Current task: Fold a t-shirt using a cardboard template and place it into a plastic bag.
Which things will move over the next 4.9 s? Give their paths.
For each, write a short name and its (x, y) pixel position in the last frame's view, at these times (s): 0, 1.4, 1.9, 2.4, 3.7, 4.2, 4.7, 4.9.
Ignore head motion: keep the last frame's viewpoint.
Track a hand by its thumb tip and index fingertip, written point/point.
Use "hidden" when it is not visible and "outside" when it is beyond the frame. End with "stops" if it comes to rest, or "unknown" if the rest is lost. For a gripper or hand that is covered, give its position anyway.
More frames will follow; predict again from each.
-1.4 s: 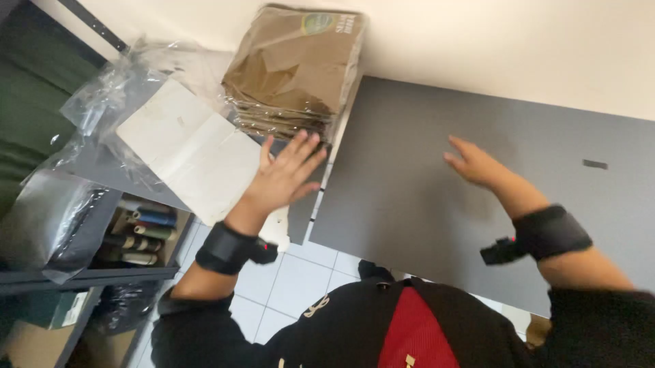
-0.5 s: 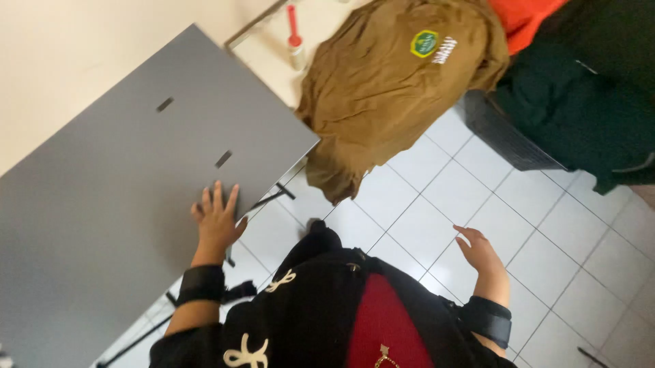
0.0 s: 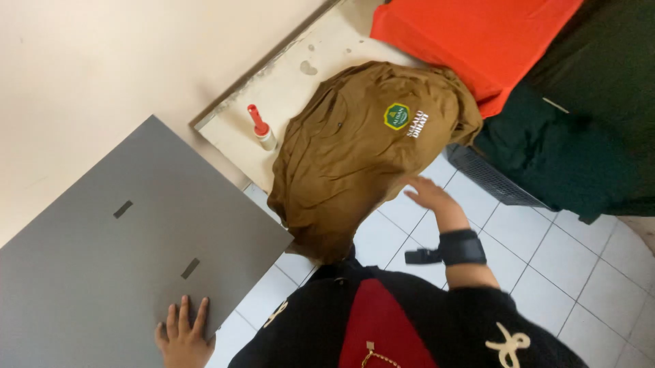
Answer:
brown long-sleeved printed t-shirt: (363, 153) (363, 153) (274, 197) (268, 247) (238, 314) (129, 356) (134, 279) (185, 273)
left hand: (210, 337)/(205, 301) (247, 355)/(207, 345) (249, 358)/(235, 343) outside/(237, 366) outside outside unknown
right hand: (406, 195)/(401, 181) (246, 135)/(224, 126) (262, 142)/(250, 144) (266, 223)/(251, 235) (244, 235)/(221, 248) unknown

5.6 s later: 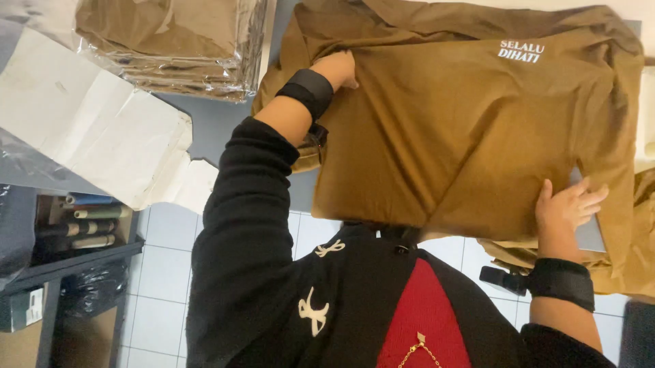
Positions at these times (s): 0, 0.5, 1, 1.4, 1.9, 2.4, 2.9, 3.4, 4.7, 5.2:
brown long-sleeved printed t-shirt: (455, 123) (435, 132) (429, 141) (429, 128) (429, 128) (422, 153) (410, 193) (417, 258) stops
lint roller with red handle: outside outside outside outside (507, 227) (526, 182) (508, 237) (461, 230) (505, 243) (426, 224)
left hand: (354, 95)/(347, 50) (329, 177)/(332, 150) (346, 193)/(333, 164) (322, 182)/(308, 154) (317, 186)/(306, 154) (313, 154)/(308, 122) (305, 225)/(313, 199) (318, 220)/(324, 194) (327, 214)/(320, 180) (331, 224)/(321, 177)
right hand: (536, 185)/(577, 175) (573, 206)/(592, 205) outside outside (522, 235)/(524, 218) (529, 201)/(536, 195) (503, 251)/(527, 226) (457, 248)/(474, 246) (494, 258)/(509, 257) (427, 243)/(438, 236)

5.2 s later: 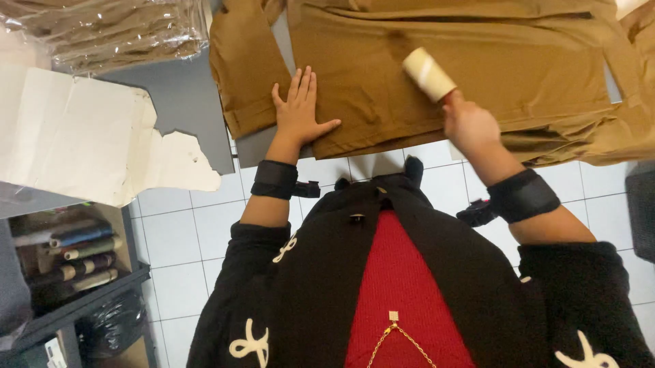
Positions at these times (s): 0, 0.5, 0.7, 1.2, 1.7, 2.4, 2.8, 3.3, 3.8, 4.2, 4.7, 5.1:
lint roller with red handle: (441, 88) (486, 61) (595, 48) (425, 84) (535, 30) (428, 67) (405, 90) (422, 69) (484, 25) (433, 43) (364, 95) (493, 8)
left hand: (337, 122)/(311, 72) (340, 137)/(315, 76) (339, 139)/(328, 97) (333, 122)/(315, 81) (329, 127)/(316, 103) (325, 119)/(315, 100) (326, 119)/(316, 99) (332, 129)/(310, 81) (332, 130)/(309, 81) (329, 131)/(308, 85) (327, 136)/(305, 87) (323, 146)/(306, 102)
right hand: (448, 108)/(458, 97) (485, 84)/(499, 77) (577, 68)/(597, 67) (438, 102)/(447, 90) (536, 49)/(545, 46) (439, 88)/(437, 69) (422, 104)/(421, 80) (429, 87)/(443, 88) (475, 48)/(491, 47) (440, 60)/(454, 58) (384, 97)/(394, 91) (488, 27)/(506, 24)

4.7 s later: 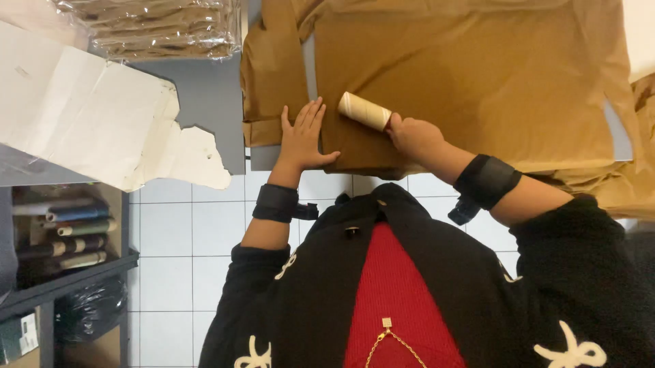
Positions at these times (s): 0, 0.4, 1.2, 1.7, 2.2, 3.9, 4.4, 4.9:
brown long-sleeved printed t-shirt: (455, 72) (455, 72) (455, 72) (455, 72) (455, 72) (558, 88) (543, 59) (526, 26)
lint roller with red handle: (378, 119) (514, 55) outside outside outside stops
left hand: (337, 153)/(322, 104) (333, 164)/(322, 119) (271, 148)/(257, 140) (275, 141)/(261, 138) (284, 110)/(273, 103) (449, 80)/(458, 79) unknown
right hand: (397, 122)/(407, 118) (503, 68)/(520, 67) (617, 93)/(630, 99) outside outside outside unknown

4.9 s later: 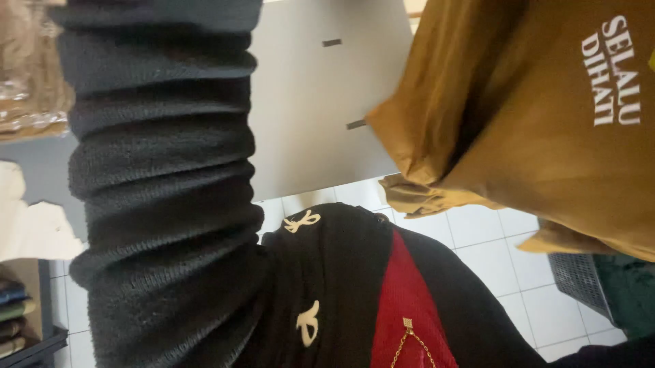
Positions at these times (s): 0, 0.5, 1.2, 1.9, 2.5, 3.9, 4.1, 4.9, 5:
brown long-sleeved printed t-shirt: (377, 120) (363, 93) (350, 106) (363, 113) (365, 104) (353, 105) (354, 109) (362, 90) (360, 87)

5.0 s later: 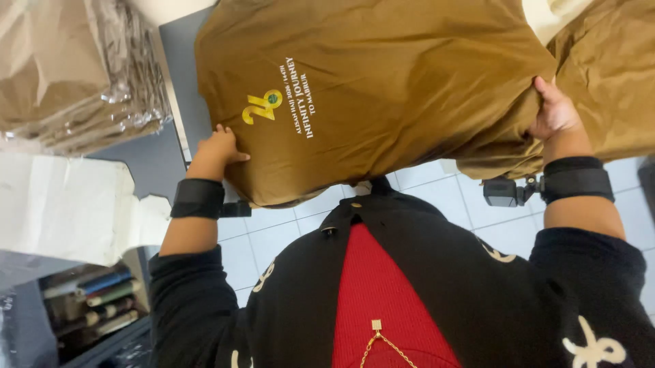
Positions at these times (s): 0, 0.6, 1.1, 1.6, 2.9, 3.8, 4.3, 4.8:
brown long-sleeved printed t-shirt: (374, 82) (376, 77) (375, 55) (403, 40) stops
lint roller with red handle: outside outside outside outside (443, 74) (486, 73) (336, 126) (445, 68)
left hand: (247, 161)/(224, 126) (242, 151)/(224, 139) (254, 45)/(220, 12) (250, 8)/outside (303, 135)/(295, 107) (304, 145)/(292, 114) (295, 142)/(282, 110) (293, 143)/(280, 111)
right hand: (533, 81)/(526, 69) (543, 86)/(561, 62) outside outside (456, 100)/(471, 80) (488, 81)/(504, 85) (360, 131)/(372, 126) (452, 79)/(468, 78)

